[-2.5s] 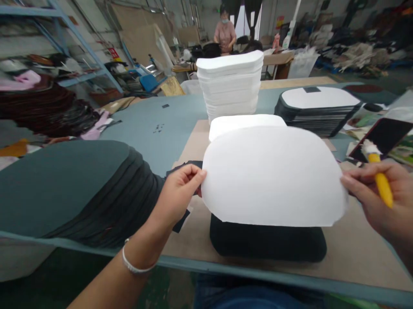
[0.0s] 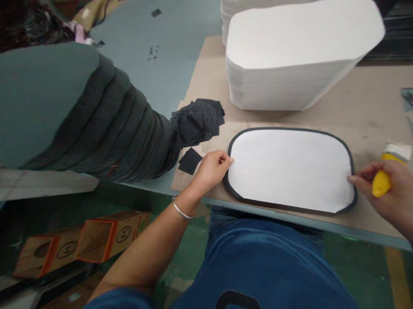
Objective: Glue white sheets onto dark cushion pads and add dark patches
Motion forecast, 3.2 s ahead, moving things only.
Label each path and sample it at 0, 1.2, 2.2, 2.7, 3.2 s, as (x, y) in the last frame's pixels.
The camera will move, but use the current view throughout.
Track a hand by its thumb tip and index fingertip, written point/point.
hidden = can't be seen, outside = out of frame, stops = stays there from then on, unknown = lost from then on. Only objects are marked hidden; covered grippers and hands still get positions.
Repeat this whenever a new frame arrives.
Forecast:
yellow-handled glue brush: (389, 168) (362, 153) (316, 127) hidden hidden
white oval sheet: (290, 169) (282, 169) stops
left hand: (231, 161)/(226, 167) (266, 170)/(270, 148) (267, 167)/(266, 151) (181, 168)/(184, 166) (188, 166)/(192, 169)
right hand: (345, 178)/(359, 176) (324, 166)/(325, 164) (293, 124)/(293, 135) unknown

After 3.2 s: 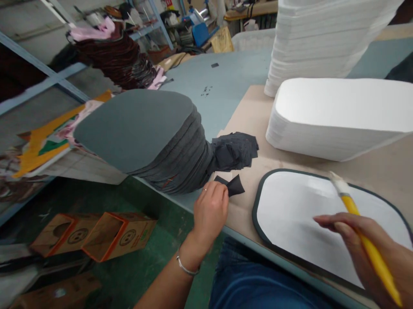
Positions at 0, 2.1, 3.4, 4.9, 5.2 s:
dark oval cushion pad: (132, 127) (110, 111) (384, 242) (343, 213) (343, 213)
left hand: (225, 191)/(228, 195) (136, 149)/(141, 145) (278, 198)/(272, 200) (280, 183)/(275, 167) (358, 149)/(361, 124)

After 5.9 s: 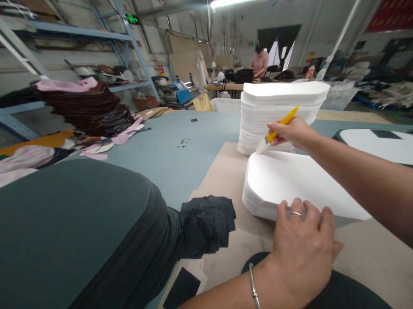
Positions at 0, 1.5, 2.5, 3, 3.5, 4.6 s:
yellow-handled glue brush: (276, 130) (313, 191) outside outside (343, 185) hidden
white oval sheet: (303, 184) (303, 184) (303, 184) (302, 177) (240, 106) outside
left hand: (342, 241)/(327, 210) (300, 149)/(292, 176) (353, 178)/(334, 177) (362, 173)/(344, 172) (231, 69)/(234, 60) (291, 267)/(268, 273)
right hand: (265, 126)/(270, 131) (303, 200)/(304, 197) outside outside (332, 203)/(329, 197) outside

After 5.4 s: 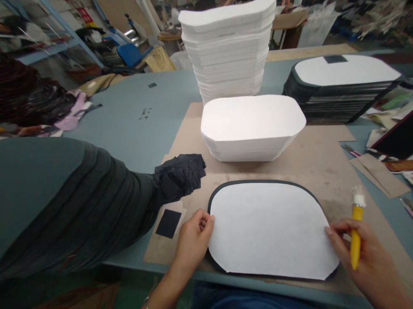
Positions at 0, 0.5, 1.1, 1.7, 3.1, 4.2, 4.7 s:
yellow-handled glue brush: (357, 225) (357, 225) (347, 221) (354, 221) (345, 222) hidden hidden
left hand: (214, 216)/(210, 227) (214, 216)/(210, 227) (217, 216)/(209, 224) (216, 215)/(211, 224) (277, 230)/(271, 202) (255, 222)/(255, 212) (168, 231)/(170, 229)
right hand: (325, 233)/(335, 228) (326, 235)/(335, 230) (325, 228)/(333, 227) (325, 231)/(336, 225) (316, 228)/(323, 218) unknown

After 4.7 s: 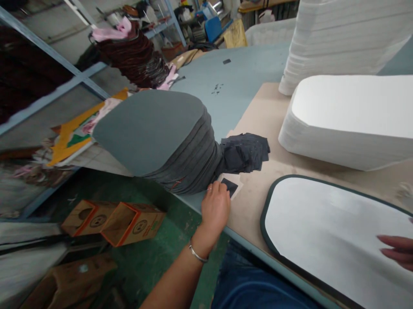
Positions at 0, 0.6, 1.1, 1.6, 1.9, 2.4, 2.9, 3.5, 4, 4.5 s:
yellow-handled glue brush: hidden (357, 234) outside (386, 201) outside (281, 246) outside outside (262, 270) (269, 218)
dark oval cushion pad: (148, 129) (148, 129) (148, 129) (148, 129) (148, 129) (148, 129) (148, 129) (148, 129) (148, 129) (159, 123)
small dark square patch: (229, 186) (273, 208) (348, 232) (344, 200) (343, 204) stops
left hand: (225, 193)/(227, 192) (261, 209)/(265, 214) (338, 228)/(332, 209) (330, 195)/(336, 180) (343, 194)/(332, 178) (224, 184)/(247, 180) (143, 229)/(176, 211) (186, 213)/(194, 208) (146, 175)/(137, 161) (144, 158)/(156, 162)

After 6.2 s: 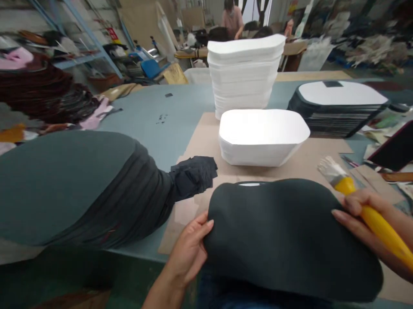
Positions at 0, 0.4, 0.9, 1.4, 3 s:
yellow-handled glue brush: (365, 209) (353, 220) (345, 215) (344, 235) (371, 178)
dark oval cushion pad: (290, 236) (287, 223) (285, 219) (282, 221) (282, 221)
left hand: (218, 222)/(221, 211) (229, 217)/(219, 231) (228, 217)/(219, 229) (255, 286)/(272, 237) (229, 191)/(227, 179)
right hand: (338, 214)/(352, 214) (334, 226)/(342, 226) (323, 222)/(332, 222) (315, 259)/(326, 243) (377, 205)/(358, 194)

